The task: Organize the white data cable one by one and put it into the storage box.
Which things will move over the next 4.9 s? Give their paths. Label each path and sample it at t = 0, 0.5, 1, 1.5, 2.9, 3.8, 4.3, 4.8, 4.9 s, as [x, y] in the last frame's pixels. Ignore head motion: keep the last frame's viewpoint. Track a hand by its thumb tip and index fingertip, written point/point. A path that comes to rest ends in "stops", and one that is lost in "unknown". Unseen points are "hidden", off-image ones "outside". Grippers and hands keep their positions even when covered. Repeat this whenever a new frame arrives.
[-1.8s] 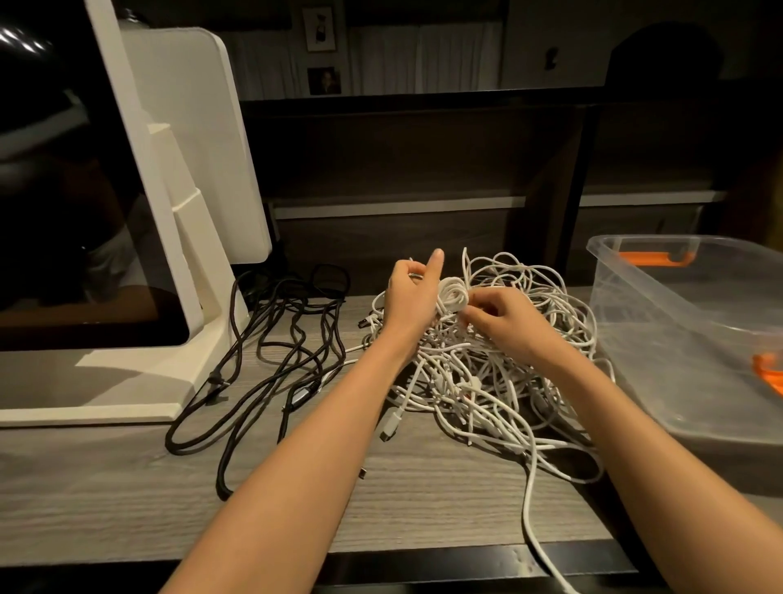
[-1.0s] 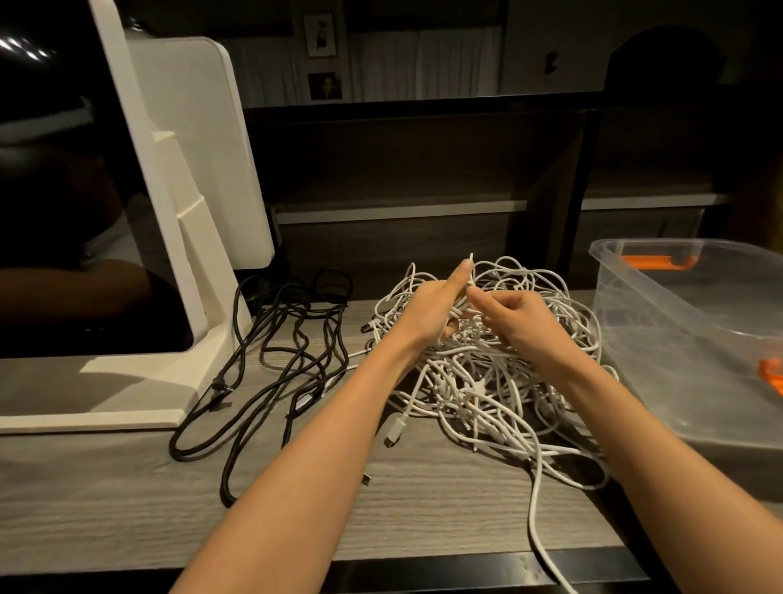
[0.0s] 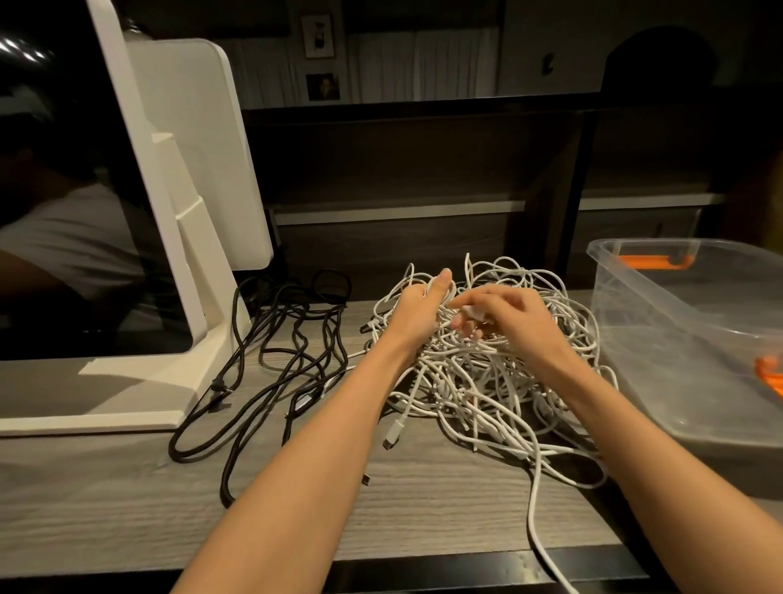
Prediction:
white data cable: [453, 306] [454, 305] [452, 304] [457, 298] [475, 296] [492, 302] [483, 288] [557, 242] [578, 237]
left hand: [449, 269]/[449, 305] [451, 270]/[468, 301] [457, 274]/[466, 310] [464, 275]/[462, 302] [487, 310]/[472, 264] [493, 320]/[487, 304] [486, 299]/[490, 277] [555, 260]/[541, 232] [585, 249]/[572, 231]
right hand: [469, 293]/[447, 306] [449, 319]/[460, 331] [445, 311]/[459, 330] [459, 296]/[460, 325] [491, 284]/[471, 287] [507, 275]/[511, 281] [504, 268]/[505, 261] [586, 228]/[576, 225] [600, 229]/[590, 230]

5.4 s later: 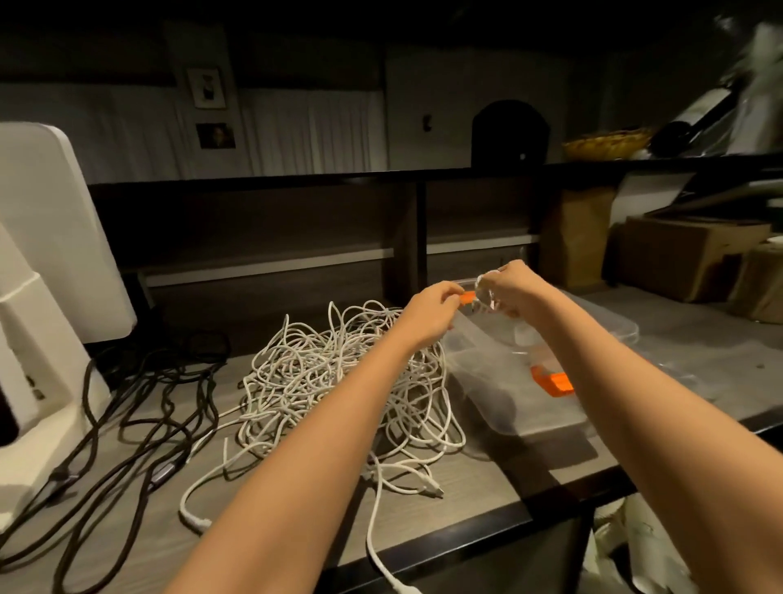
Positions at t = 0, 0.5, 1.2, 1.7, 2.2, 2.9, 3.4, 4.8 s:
white data cable: [485, 291] [497, 371] stops
left hand: [455, 293]/[464, 291] [434, 286]/[439, 279] [351, 334]/[357, 342] [345, 357]/[344, 365] [322, 329]/[326, 351] [344, 345]/[343, 324] [345, 352]/[335, 340] [319, 318]/[338, 334]
right hand: [483, 291]/[480, 293] [453, 300]/[453, 305] [369, 344]/[372, 352] [374, 381]/[358, 386] [364, 342]/[356, 344] [370, 318]/[363, 329] [355, 363]/[353, 355] [344, 321]/[345, 319]

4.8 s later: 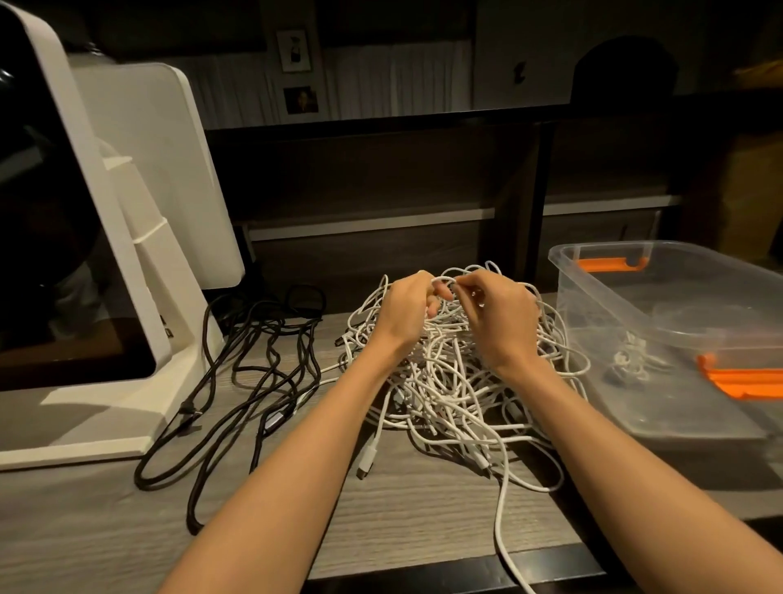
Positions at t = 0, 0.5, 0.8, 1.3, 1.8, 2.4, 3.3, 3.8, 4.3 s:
white data cable: [448, 284] [428, 274] [399, 285] [442, 280] [421, 271] [394, 300] [446, 256] [452, 269] [408, 295]
left hand: [429, 279]/[449, 298] [400, 258]/[436, 266] [364, 249]/[408, 256] [438, 272]/[442, 323] [397, 263]/[423, 271] [362, 258]/[397, 293] [429, 268]/[416, 317] [439, 287]/[402, 314] [383, 255]/[420, 266]
right hand: [455, 285]/[455, 283] [459, 310]/[449, 289] [486, 304]/[467, 291] [451, 282]/[447, 285] [449, 303]/[462, 307] [446, 302]/[462, 279] [465, 288]/[463, 288] [482, 286]/[501, 292] [448, 298]/[467, 323]

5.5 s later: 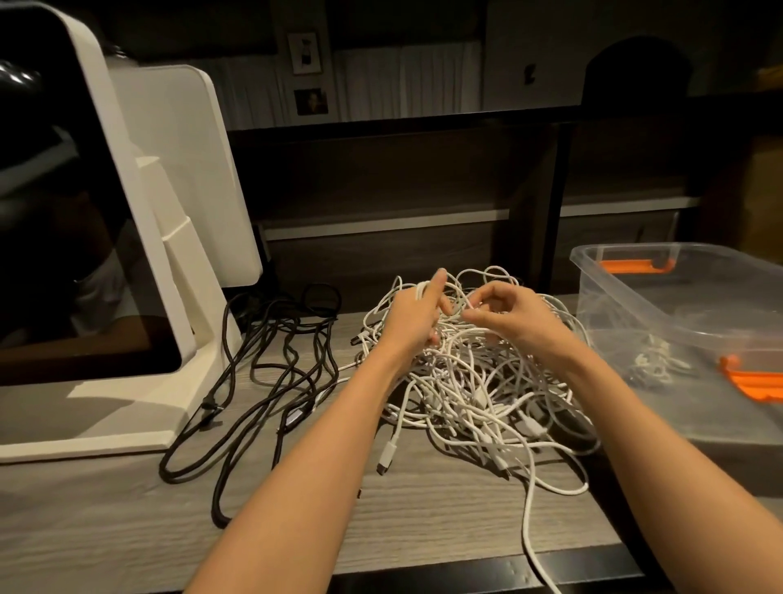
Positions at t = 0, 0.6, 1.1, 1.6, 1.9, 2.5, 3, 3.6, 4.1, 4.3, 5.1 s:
white data cable: [442, 294] [417, 299] [423, 300] [447, 300] [451, 319] [442, 312] [453, 308] [452, 314] [434, 305] [430, 305] [453, 312]
left hand: [443, 267]/[452, 312] [386, 265]/[419, 279] [401, 265]/[429, 290] [438, 258]/[473, 308] [438, 262]/[470, 332] [430, 274]/[441, 294] [455, 284]/[442, 319] [452, 268]/[456, 296] [412, 290]/[419, 283] [417, 275]/[412, 287] [456, 277]/[454, 287]
right hand: [457, 317]/[464, 310] [484, 290]/[468, 304] [487, 280]/[471, 285] [458, 293]/[461, 308] [453, 310]/[452, 324] [433, 334]/[458, 356] [443, 311]/[463, 303] [453, 305]/[463, 323] [458, 344]/[434, 315] [442, 328]/[434, 328] [452, 320]/[449, 320]

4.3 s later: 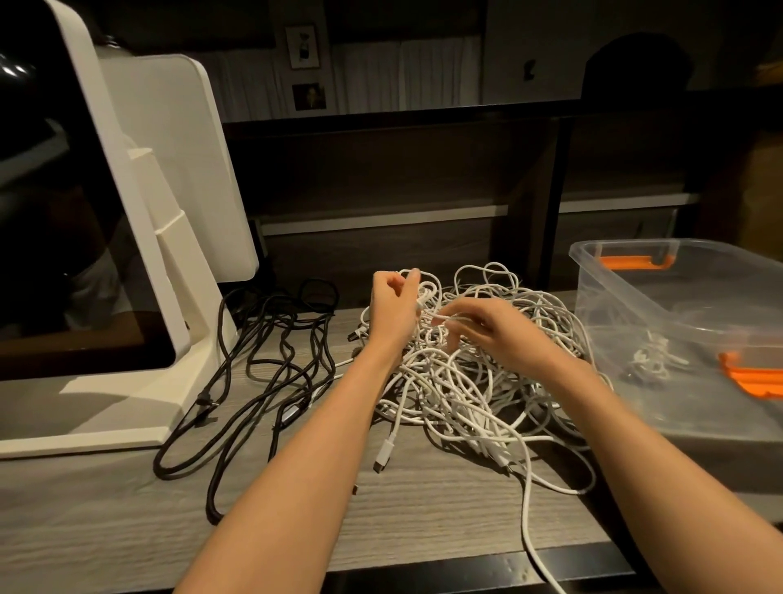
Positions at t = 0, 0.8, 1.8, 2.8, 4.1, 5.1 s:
white data cable: [428, 300] [451, 308] [451, 311] [449, 307] [445, 313] [460, 312]
left hand: [415, 270]/[410, 282] [454, 272]/[453, 282] [444, 269]/[466, 299] [461, 298]/[456, 295] [451, 286]/[457, 310] [474, 323]/[474, 300]
right hand: [440, 324]/[431, 323] [450, 315]/[447, 316] [449, 290]/[443, 300] [456, 300]/[447, 309] [446, 310]/[447, 329] [465, 304]/[472, 325]

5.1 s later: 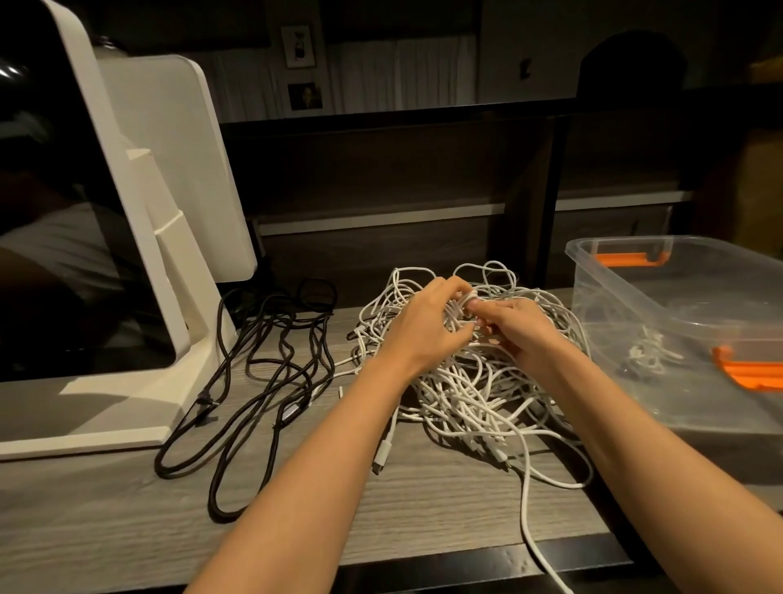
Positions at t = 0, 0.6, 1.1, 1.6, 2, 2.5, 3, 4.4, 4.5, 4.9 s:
white data cable: [459, 310] [463, 307] [471, 308] [466, 297] [531, 251] [658, 277] [664, 389] stops
left hand: [472, 321]/[472, 297] [472, 307]/[460, 285] [478, 322]/[474, 309] [478, 301]/[466, 276] [543, 246]/[527, 225] [648, 256]/[657, 273] [621, 263]/[628, 257] [429, 314]/[432, 319] [424, 310]/[427, 313] [408, 313]/[408, 303]
right hand: [463, 302]/[470, 322] [472, 290]/[451, 293] [484, 278]/[474, 294] [489, 278]/[484, 273] [566, 236]/[562, 223] [674, 242]/[679, 239] [630, 259]/[624, 268] [446, 335]/[455, 339] [445, 331]/[454, 332] [456, 320]/[449, 321]

